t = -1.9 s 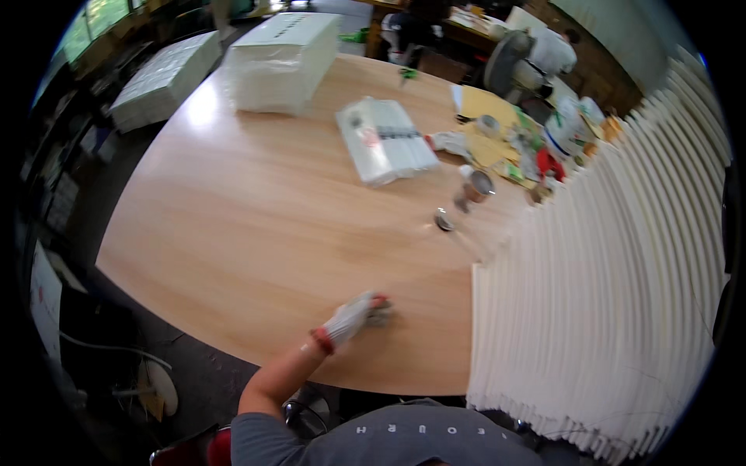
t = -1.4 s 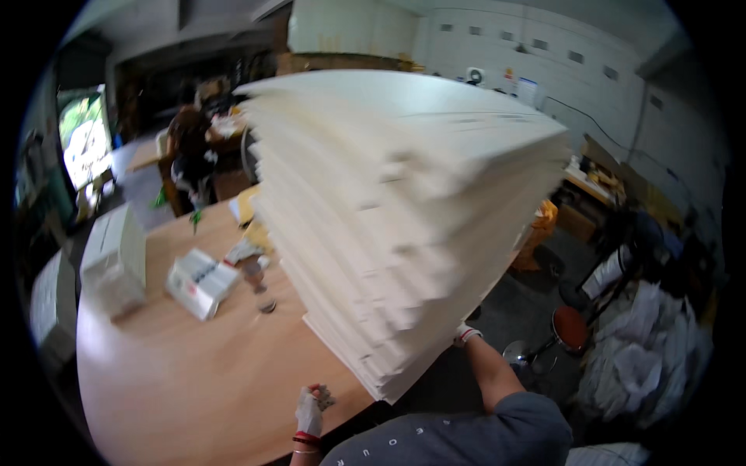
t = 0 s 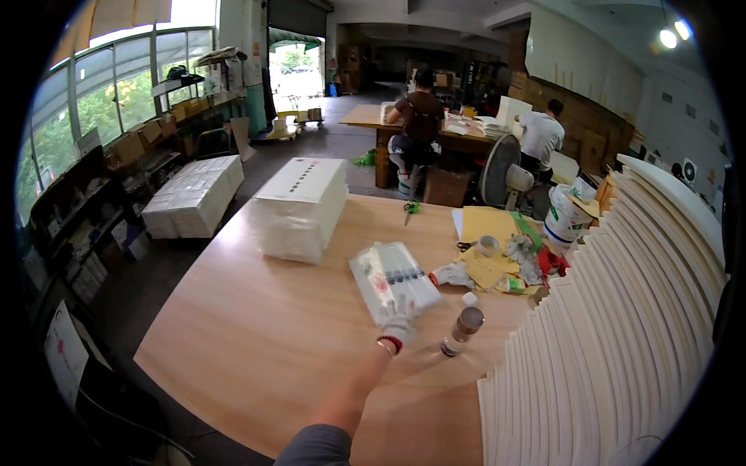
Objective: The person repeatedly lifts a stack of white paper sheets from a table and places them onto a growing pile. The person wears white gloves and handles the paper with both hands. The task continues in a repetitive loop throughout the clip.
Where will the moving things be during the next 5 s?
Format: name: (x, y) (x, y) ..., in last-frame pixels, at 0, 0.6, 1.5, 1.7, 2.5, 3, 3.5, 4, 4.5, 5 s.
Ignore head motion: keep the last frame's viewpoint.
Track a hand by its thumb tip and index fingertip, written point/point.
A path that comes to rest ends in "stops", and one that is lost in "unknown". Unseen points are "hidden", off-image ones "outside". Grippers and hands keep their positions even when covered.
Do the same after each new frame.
bundle of printed white plastic bags: (394, 281) (376, 282) (367, 327) (365, 375) (365, 391) (392, 389) (402, 358) (389, 402) (367, 406) (365, 403)
clear water bottle with metal lid: (462, 332) (462, 332) (462, 332) (462, 332) (462, 332) (462, 332) (462, 332) (462, 332) (462, 332) (476, 313)
left hand: (415, 328)/(410, 302) (369, 304)/(364, 297) (319, 384)/(325, 379) (320, 392)/(322, 391) (353, 443)/(353, 433) (335, 424)/(337, 417) (349, 376)/(319, 341) (331, 456)/(335, 449) (318, 451)/(321, 451) (305, 428)/(299, 429)
right hand: (550, 431)/(541, 429) (521, 448)/(513, 449) (385, 364)/(385, 362) (386, 418)/(387, 417) (381, 396)/(382, 393) (435, 382)/(437, 376) (415, 392)/(406, 375) (415, 337)/(404, 328) (429, 340)/(465, 332) (460, 318)/(491, 315)

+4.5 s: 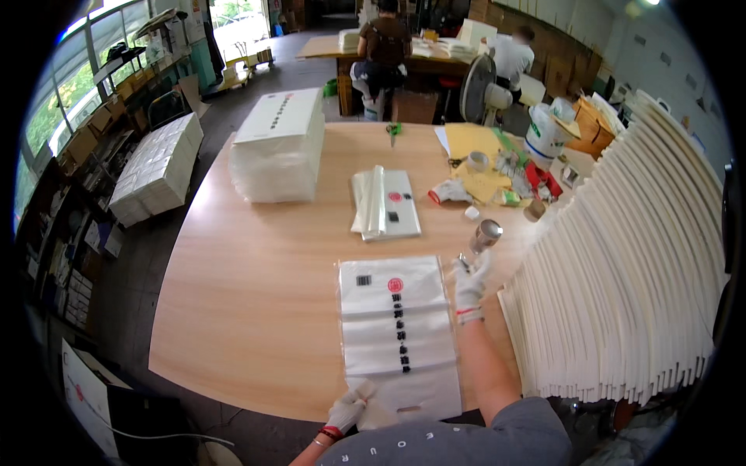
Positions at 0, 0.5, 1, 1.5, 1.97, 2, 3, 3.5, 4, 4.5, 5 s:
bundle of printed white plastic bags: (385, 203) (385, 203) (385, 203) (385, 203) (385, 203) (385, 203) (385, 203) (385, 203) (385, 203) (377, 204) (297, 279)
clear water bottle with metal lid: (480, 242) (487, 228) stops
left hand: (363, 398)/(365, 397) (346, 378)/(338, 381) (347, 352)/(337, 348) outside outside outside outside outside outside outside (264, 378)/(255, 367)
right hand: (449, 259)/(481, 247) (469, 234)/(496, 230) (440, 312)/(453, 288) (399, 362)/(397, 335) (393, 382)/(385, 360) (393, 380)/(385, 359) (399, 368)/(404, 345) (387, 357)/(397, 340) (378, 246)/(387, 239) (391, 220)/(399, 220) (312, 295)/(313, 284)

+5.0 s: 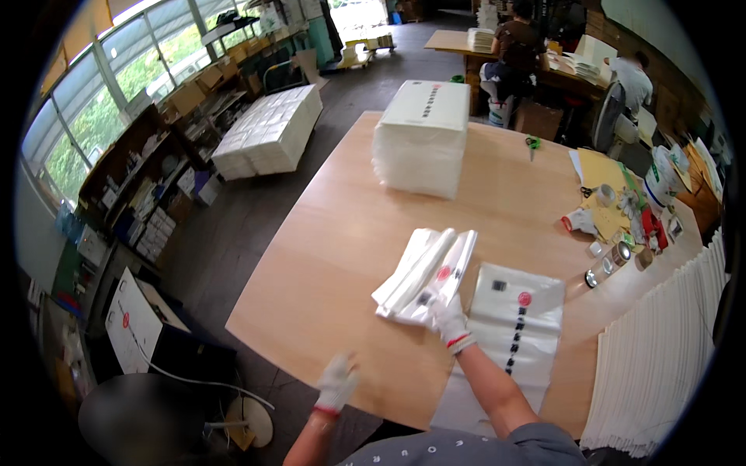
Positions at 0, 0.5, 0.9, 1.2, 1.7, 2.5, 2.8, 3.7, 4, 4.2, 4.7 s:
bundle of printed white plastic bags: (427, 277) (378, 334) (366, 334) (369, 333) (368, 336) (373, 366) (437, 367) (452, 425) (381, 436) (368, 452) outside
left hand: (358, 368)/(353, 355) (348, 341)/(338, 336) (344, 347)/(336, 333) (377, 345)/(364, 336) (384, 340)/(379, 332) (186, 410)/(225, 272) (302, 340)/(320, 293) (354, 331)/(368, 298) (221, 312)/(234, 243) (88, 320)/(93, 189) unknown
right hand: (434, 296)/(436, 285) (402, 366)/(409, 356) (414, 371)/(423, 359) (415, 368)/(422, 355) (409, 365)/(418, 354) (409, 341)/(394, 333) (461, 393)/(447, 379) outside outside outside/(433, 445) (481, 465)/(501, 421)

